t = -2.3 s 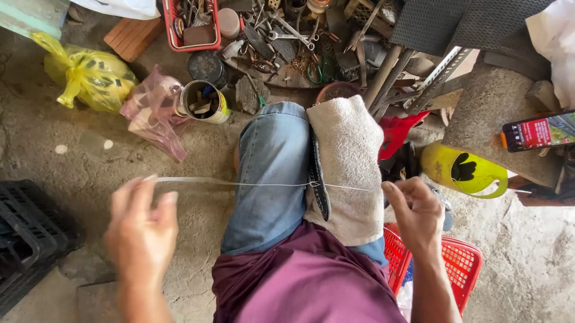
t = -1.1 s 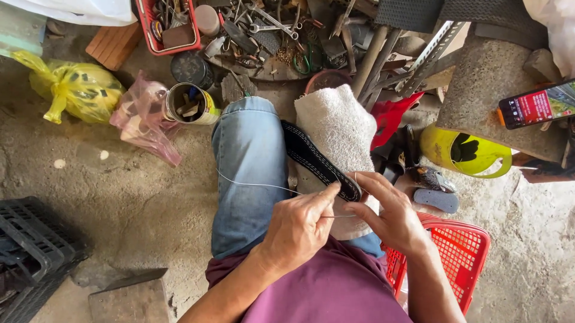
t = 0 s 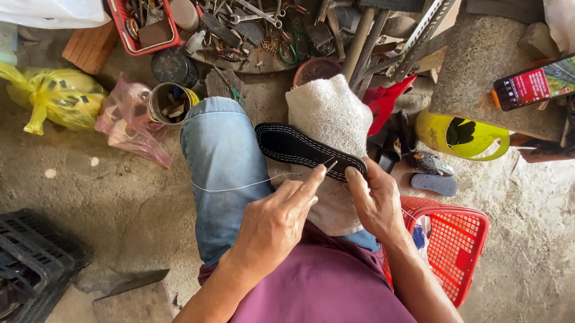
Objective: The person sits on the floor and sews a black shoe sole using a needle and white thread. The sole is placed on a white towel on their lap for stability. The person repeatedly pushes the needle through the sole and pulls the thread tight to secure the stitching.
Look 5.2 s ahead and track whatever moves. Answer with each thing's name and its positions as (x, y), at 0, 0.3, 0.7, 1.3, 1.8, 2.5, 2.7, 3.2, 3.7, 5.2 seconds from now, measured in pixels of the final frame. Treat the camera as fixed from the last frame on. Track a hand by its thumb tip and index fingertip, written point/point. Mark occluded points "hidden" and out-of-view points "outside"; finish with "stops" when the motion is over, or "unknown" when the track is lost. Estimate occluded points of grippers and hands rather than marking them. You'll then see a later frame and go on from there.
black shoe sole: (308, 151) (309, 151) (309, 151) (301, 154) (292, 173) (291, 175) (286, 175) (286, 175) (286, 175) (303, 166)
sewing awl needle: (330, 167) (331, 165) (331, 165) (308, 173) (288, 181) (292, 182) (255, 192) (255, 198) hidden (298, 200)
white thread: (247, 186) (247, 186) (247, 186) (247, 186) (322, 176) (301, 182) (272, 185) (264, 190) (255, 195) (238, 189)
left hand: (312, 199)/(321, 167) (305, 194)/(325, 165) (306, 194)/(326, 165) (303, 184)/(333, 163) (280, 187)/(289, 184) (290, 190)/(285, 184) (278, 202)/(244, 207) (261, 207)/(253, 219) (250, 227)/(251, 240) (284, 191)/(296, 187)
right hand: (351, 170)/(352, 186) (352, 170)/(356, 188) (352, 172)/(356, 188) (329, 185)/(327, 175) (351, 165)/(356, 154) (311, 188)/(308, 179) (313, 192)/(310, 168) (326, 231)/(325, 228) (308, 208)/(318, 211) (326, 203)/(333, 194)

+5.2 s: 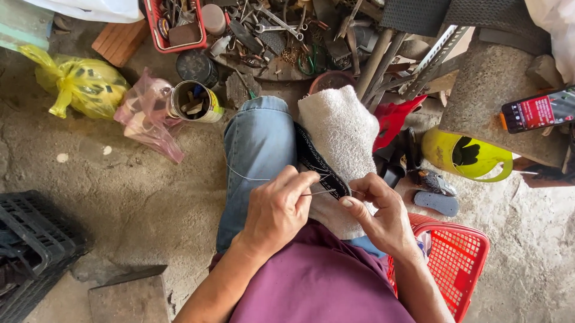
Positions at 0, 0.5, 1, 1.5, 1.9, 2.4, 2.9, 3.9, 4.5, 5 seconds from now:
black shoe sole: (319, 166) (318, 165) (316, 166) (318, 167) (319, 166) (322, 164) (327, 160) (328, 157) (320, 159) (317, 160)
sewing awl needle: (318, 193) (295, 205) (310, 219) (322, 230) (326, 231) (337, 230) (342, 229) (352, 175) hidden hidden
white thread: (261, 179) (292, 187) (274, 180) (268, 191) (270, 190) (270, 190) (331, 168) stops
left hand: (305, 184)/(317, 181) (287, 219)/(278, 230) (241, 181)/(237, 170) (322, 217)/(330, 195) (323, 219)/(333, 192) (329, 220)/(338, 188) (337, 216)/(345, 186) (328, 201)/(344, 177) (316, 199)/(345, 178) (315, 197)/(342, 181)
right hand: (342, 201)/(348, 193) (342, 200)/(350, 196) (338, 203)/(349, 199) (366, 188)/(365, 201) (449, 177)/(432, 196) (350, 201)/(344, 177) (366, 190)/(365, 193) (367, 181)/(370, 196) (345, 191)/(346, 186) (340, 199)/(342, 190)

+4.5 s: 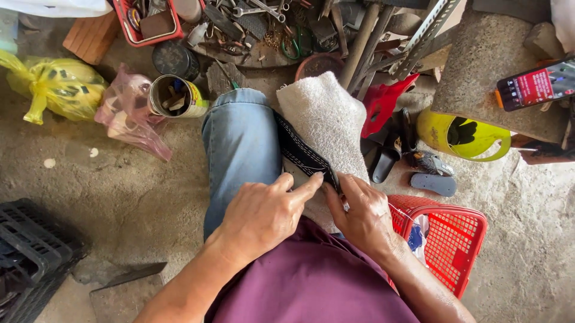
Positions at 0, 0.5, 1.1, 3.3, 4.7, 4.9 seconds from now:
black shoe sole: (303, 153) (298, 156) (243, 184) (258, 142) (261, 150) (261, 150)
sewing awl needle: hidden hidden (248, 195) hidden (248, 172) (255, 169)
white thread: (307, 168) (307, 168) (314, 168) (426, 211) (287, 156) (281, 157)
left hand: (297, 198)/(327, 174) (295, 196)/(324, 177) (223, 202)/(229, 188) (228, 163)/(232, 159) (248, 183)/(234, 196) (250, 162)/(241, 174)
right hand: (329, 186)/(330, 181) (324, 195)/(327, 185) (260, 212)/(257, 202) (283, 176)/(296, 144) (311, 154)/(322, 174) (333, 151)/(331, 179)

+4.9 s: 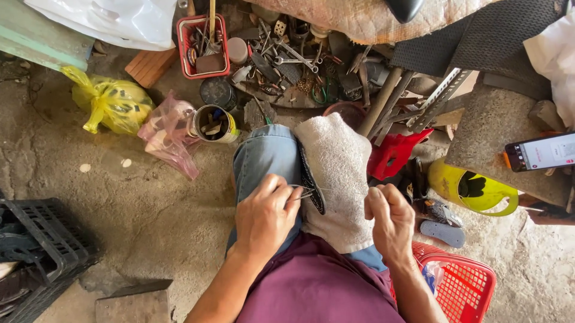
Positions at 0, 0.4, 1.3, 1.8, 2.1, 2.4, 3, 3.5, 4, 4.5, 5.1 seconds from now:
black shoe sole: (311, 181) (309, 177) (319, 171) (318, 175) (323, 174) (321, 176) (323, 174) (324, 174) (327, 172) (330, 171) (333, 171)
sewing awl needle: (303, 196) (305, 201) (310, 211) (331, 227) (341, 235) (340, 234) (342, 232) (350, 231) stops
white thread: (323, 189) (329, 183) (322, 192) (286, 189) (270, 196) stops
left hand: (300, 190)/(290, 200) (308, 189)/(308, 184) (298, 224)/(290, 231) (249, 202)/(247, 185) (328, 221)/(337, 198) (327, 220)/(339, 196) (332, 218)/(341, 194) (334, 222)/(345, 194) (337, 216)/(349, 194) stops
right hand: (373, 189)/(368, 214) (323, 213)/(338, 176) (345, 198)/(357, 212) (341, 202)/(351, 209) (349, 207)/(359, 216) (394, 170)/(392, 186) (359, 215)/(352, 189) (356, 210)/(362, 212) outside (571, 158)/outside (465, 174)/(474, 160)

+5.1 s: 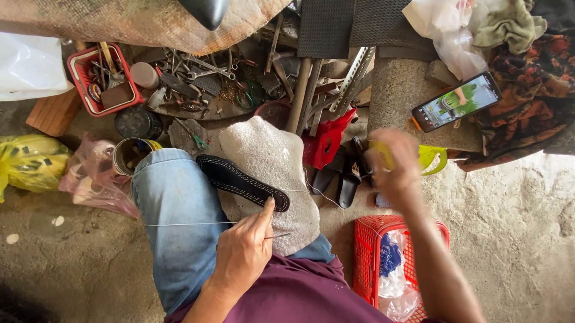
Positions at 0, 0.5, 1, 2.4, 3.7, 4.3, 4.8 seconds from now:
black shoe sole: (243, 183) (241, 192) (236, 193) (243, 186) (234, 184) (237, 184) (227, 192)
sewing awl needle: (278, 236) (244, 242) (241, 242) (268, 208) (256, 206) (242, 210) (231, 212)
white thread: (193, 224) (193, 224) (193, 224) (193, 224) (193, 224) (193, 224) (261, 201)
left hand: (265, 224)/(271, 198) (249, 231)/(255, 207) (246, 237)/(252, 212) (253, 238)/(262, 211) (239, 238)/(251, 207) (232, 224)/(256, 198) (208, 228)/(230, 213)
right hand: (371, 151)/(372, 136) (274, 212)/(272, 210) (253, 235)/(258, 201) (279, 211)/(281, 206) (266, 211)/(268, 203) (262, 209)/(270, 217) (298, 174)/(304, 179)

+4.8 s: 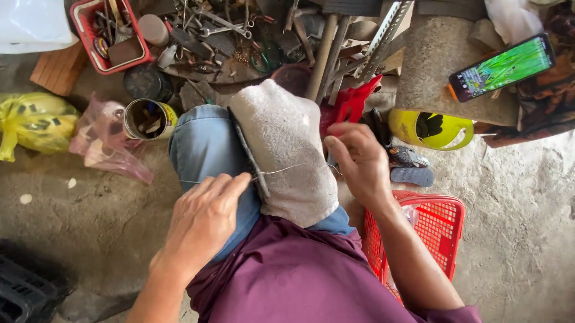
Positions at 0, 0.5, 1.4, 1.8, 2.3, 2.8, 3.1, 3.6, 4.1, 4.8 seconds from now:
black shoe sole: (251, 157) (248, 155) (244, 160) (244, 160) (245, 164) (254, 161) (257, 150) (258, 148) (252, 159) (253, 158)
sewing awl needle: (254, 179) (253, 178) (193, 209) (217, 204) (248, 198) (244, 186) (261, 182) (185, 220) (105, 261) (254, 216)
white thread: (287, 168) (193, 182) (232, 185) (225, 188) (194, 188) (181, 189) (188, 189) (196, 187) (216, 194) (192, 206)
left hand: (231, 193)/(254, 179) (246, 182)/(251, 182) (212, 210)/(182, 238) (232, 204)/(219, 226) (243, 195)/(245, 193) (244, 191)/(240, 195) (254, 177)/(256, 171) (274, 181)/(273, 184) (119, 247)/(116, 245) (250, 204)/(251, 187)
right hand: (329, 140)/(334, 146) (298, 198)/(296, 203) (274, 191)/(271, 168) (303, 228)/(302, 236) (257, 202)/(261, 168) (273, 191)/(278, 191) (290, 183)/(296, 187) (292, 181)/(295, 184) (323, 156)/(327, 169) (268, 187)/(255, 160)

